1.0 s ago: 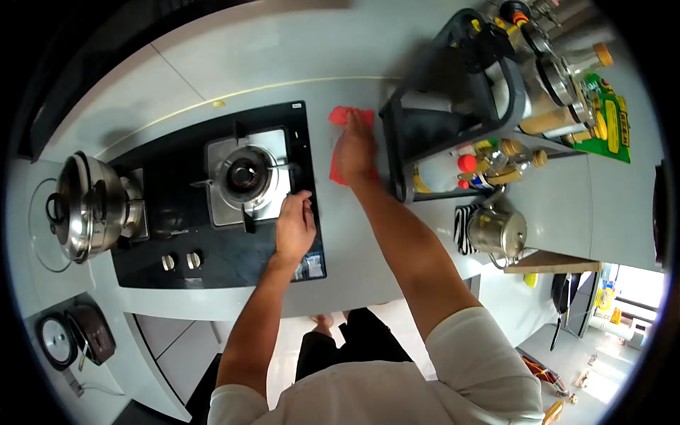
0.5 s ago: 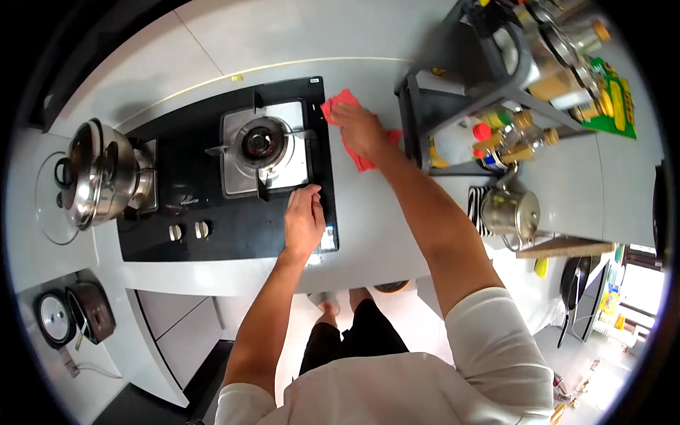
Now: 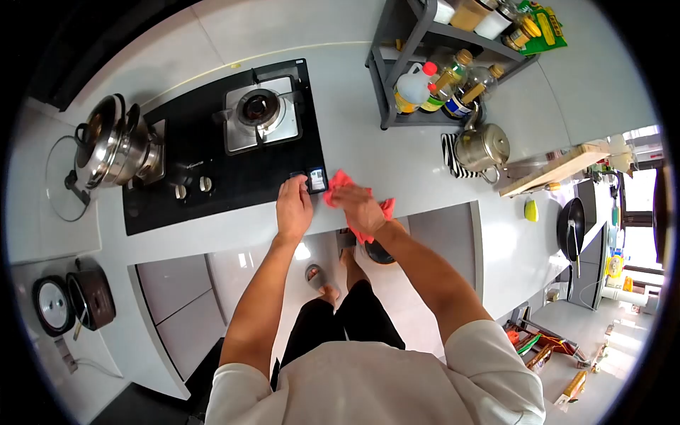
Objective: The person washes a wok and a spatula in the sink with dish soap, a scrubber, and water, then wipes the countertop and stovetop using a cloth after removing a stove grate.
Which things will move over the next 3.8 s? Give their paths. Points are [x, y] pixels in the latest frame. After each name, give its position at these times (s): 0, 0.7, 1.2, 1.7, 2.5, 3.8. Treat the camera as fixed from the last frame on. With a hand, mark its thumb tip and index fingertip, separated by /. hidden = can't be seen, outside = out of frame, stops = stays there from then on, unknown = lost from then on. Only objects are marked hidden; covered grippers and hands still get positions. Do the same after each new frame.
red cloth: [358, 206] [333, 175] [333, 175] [333, 175] [333, 175] [329, 160]
black metal stove grate: [260, 110] [260, 110] [253, 109] [171, 204] [107, 282] [104, 249]
left hand: [302, 188]/[305, 179] [271, 172]/[264, 164] [253, 141]/[252, 145] [180, 239]/[182, 243] [124, 298]/[126, 301] [239, 158]/[235, 146]
right hand: [347, 206]/[335, 199] [308, 126]/[307, 114] [289, 92]/[290, 88] [200, 178]/[198, 171] [122, 265]/[120, 262] [322, 139]/[320, 130]

